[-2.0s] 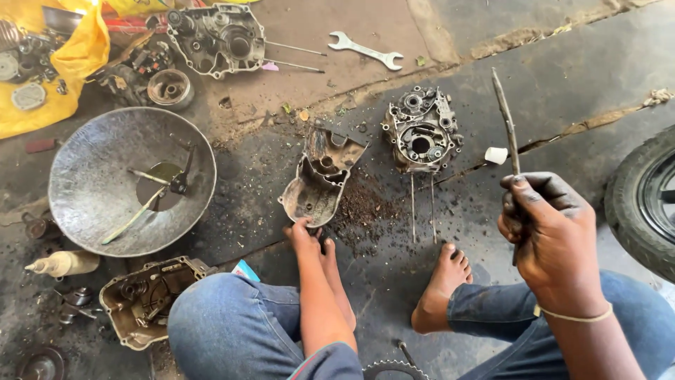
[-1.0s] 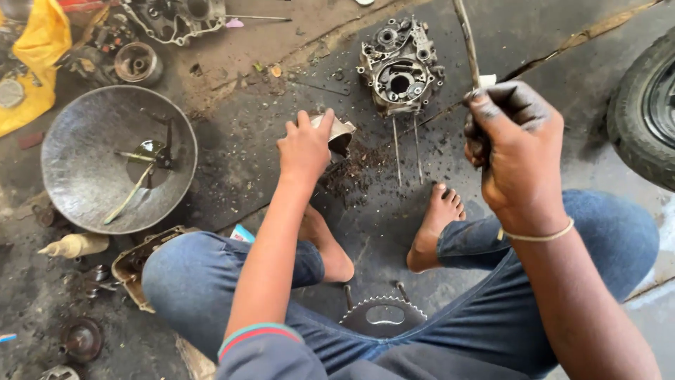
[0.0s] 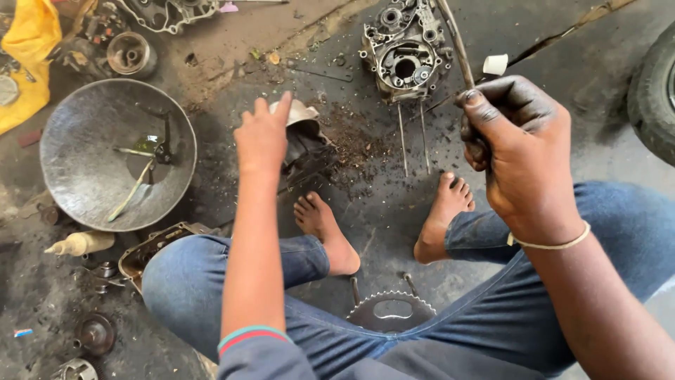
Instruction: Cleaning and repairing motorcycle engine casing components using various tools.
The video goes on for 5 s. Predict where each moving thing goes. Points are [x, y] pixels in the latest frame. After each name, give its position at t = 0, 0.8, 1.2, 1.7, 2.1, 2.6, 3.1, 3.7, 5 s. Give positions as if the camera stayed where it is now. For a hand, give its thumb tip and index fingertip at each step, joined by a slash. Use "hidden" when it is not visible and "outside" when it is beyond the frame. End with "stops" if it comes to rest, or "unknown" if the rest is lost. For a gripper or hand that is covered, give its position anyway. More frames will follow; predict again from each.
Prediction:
grimy metal engine side cover: [303, 142] [307, 144] [315, 129] [347, 134] [353, 130] [383, 133] [369, 146] [356, 178] [321, 184]
long screwdriver with dark handle: [467, 76] [468, 72] [468, 74] [472, 69] [479, 66] [477, 68] [477, 65] [478, 70] hidden
left hand: [274, 122]/[288, 93] [275, 120]/[296, 94] [282, 103]/[303, 76] [319, 117]/[334, 89] [321, 114]/[338, 80] [355, 128]/[377, 98] [346, 138]/[366, 112] [318, 151]/[336, 124] [275, 171]/[272, 136]

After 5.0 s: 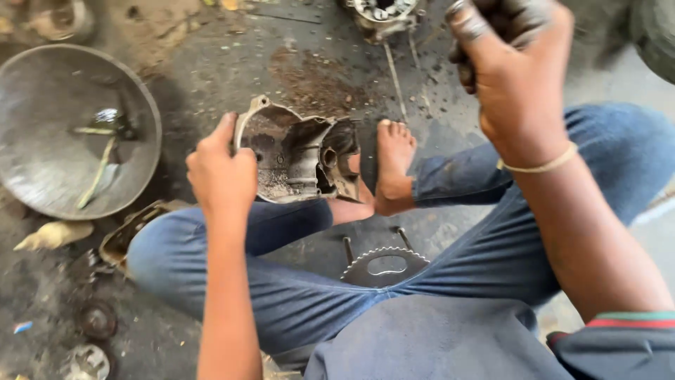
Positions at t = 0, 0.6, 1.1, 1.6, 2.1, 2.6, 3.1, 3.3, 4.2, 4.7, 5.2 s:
grimy metal engine side cover: [297, 154] [309, 137] [296, 145] [298, 138] [299, 138] [298, 133] stops
long screwdriver with dark handle: hidden [462, 18] [427, 34] [360, 132] [356, 123] [347, 124] [355, 123] [366, 114] [368, 115] [351, 114] [377, 106]
left hand: [241, 148]/[228, 108] [264, 141]/[249, 104] [246, 123]/[229, 120] [232, 108]/[234, 120] [237, 105]/[233, 118] [245, 105]/[236, 116] [244, 106]/[238, 116] [244, 105]/[239, 117] [253, 106]/[241, 112] [252, 104]/[238, 109] [251, 103]/[241, 114]
right hand: [462, 4]/[465, 15] [461, 32]/[462, 41] [426, 52]/[427, 57] [374, 139]/[376, 135] [365, 131]/[363, 126] [362, 140]/[354, 128] [373, 139]/[369, 127] [379, 133]/[381, 128] [378, 129]/[381, 129] [372, 134]/[374, 130] [392, 125]/[394, 123]

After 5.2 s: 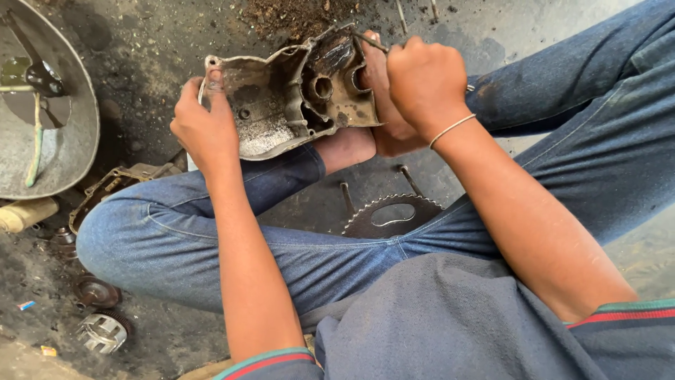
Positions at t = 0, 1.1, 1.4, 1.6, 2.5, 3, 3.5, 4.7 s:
long screwdriver with dark handle: [380, 47] [371, 59] [390, 47] [386, 48] [368, 59] [373, 59] [367, 60] [356, 75]
left hand: [216, 68]/[208, 82] [216, 66]/[205, 76] [214, 67]/[203, 75] [214, 67]/[205, 76] [216, 65]/[203, 72] [213, 66]/[201, 72] stops
right hand: [401, 71]/[404, 68] [385, 66]/[396, 67] [400, 55]/[419, 56] [397, 53]/[415, 56] [379, 68]/[390, 76] [383, 68]/[395, 73] [386, 69]/[398, 73] [376, 85]/[387, 85]

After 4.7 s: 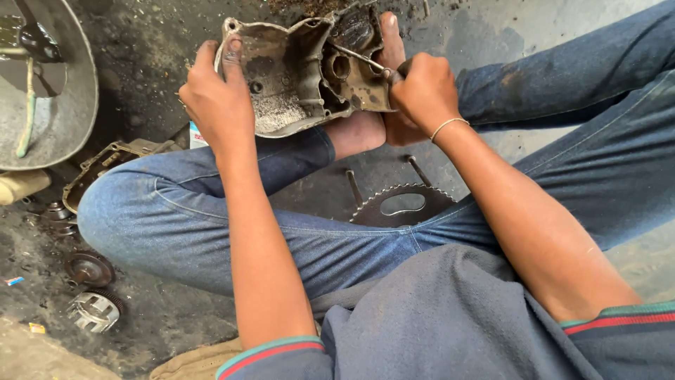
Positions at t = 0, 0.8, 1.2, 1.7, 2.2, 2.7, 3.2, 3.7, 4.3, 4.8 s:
grimy metal engine side cover: [304, 72] [302, 74] [302, 77] [305, 80] [303, 77] [181, 41] [266, 26] [242, 48] outside [280, 30]
long screwdriver with dark handle: [374, 65] [373, 67] [373, 74] [383, 75] [404, 50] [416, 31] [413, 30] [402, 10] [384, 29] [375, 35]
left hand: [234, 41]/[217, 44] [232, 41]/[216, 44] [233, 47]/[215, 48] [231, 47]/[213, 47] [233, 49]/[217, 51] [157, 54]/[85, 14] [239, 46]/[252, 2] [169, 37]/outside [188, 32]/outside [253, 45]/outside
right hand: [394, 77]/[405, 78] [396, 74]/[408, 75] [393, 80]/[404, 81] [399, 81]/[412, 83] [419, 62]/[429, 67] [417, 39]/[427, 48] [415, 39]/[422, 43] [411, 31]/[416, 39] [393, 43]/[400, 49] [387, 51]/[395, 56]

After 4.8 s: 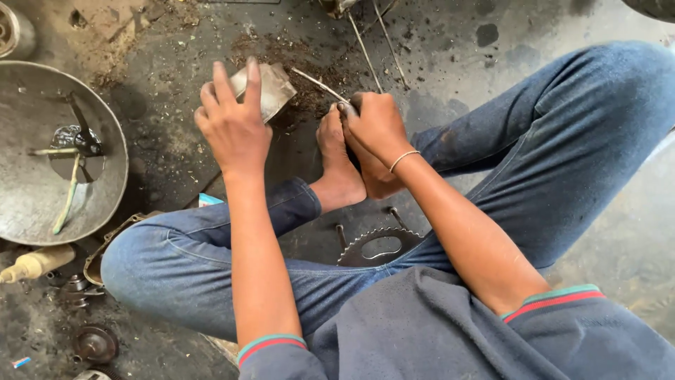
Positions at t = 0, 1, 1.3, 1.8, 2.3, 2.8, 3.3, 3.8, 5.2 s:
grimy metal engine side cover: [262, 93] [231, 98] [244, 115] [255, 83] [281, 103] [286, 103] stops
long screwdriver with dark handle: [333, 94] [333, 96] [338, 100] [338, 97] [335, 95] [336, 97] [336, 98] [341, 106] [336, 122]
left hand: [242, 104]/[248, 60] [196, 95]/[189, 71] [177, 107]/[172, 85] [208, 132]/[207, 134] [237, 138]/[234, 145] [241, 128]/[237, 132] [247, 128]/[229, 132] [242, 128]/[227, 136] [245, 119]/[197, 112]
right hand: [343, 104]/[351, 108] [342, 111]/[349, 109] [343, 113]/[351, 115] [341, 113]/[350, 115] [340, 115]/[350, 118] [339, 116]/[346, 115] [340, 116]/[348, 117] [337, 125]/[347, 122] [335, 142]/[333, 136]

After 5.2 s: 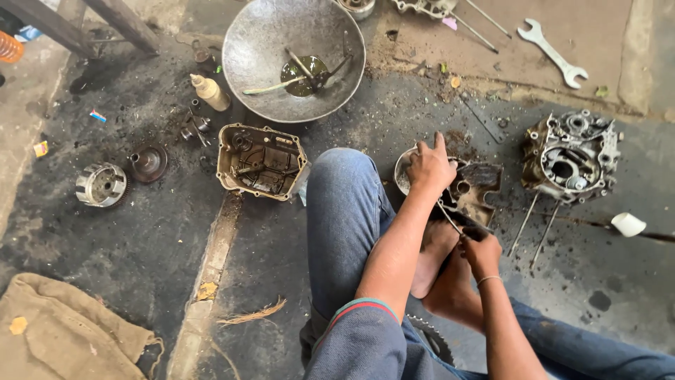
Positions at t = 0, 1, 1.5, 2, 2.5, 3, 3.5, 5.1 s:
long screwdriver with dark handle: [454, 224] [437, 218] [435, 208] [443, 209] [443, 200] [443, 200] hidden hidden
pale green toothbrush: [274, 87] [274, 87] [274, 87] [274, 87] [274, 87] [280, 101] [315, 112] [325, 96]
left hand: [456, 164]/[437, 131] [446, 160]/[429, 126] [457, 135]/[438, 97] unknown
right hand: [463, 234]/[464, 229] [459, 228]/[464, 225] [454, 224]/[456, 222] [424, 218]/[430, 212] [344, 150]/[346, 142] [257, 75]/[262, 64] [300, 88]/[300, 79] [315, 78]/[311, 72]

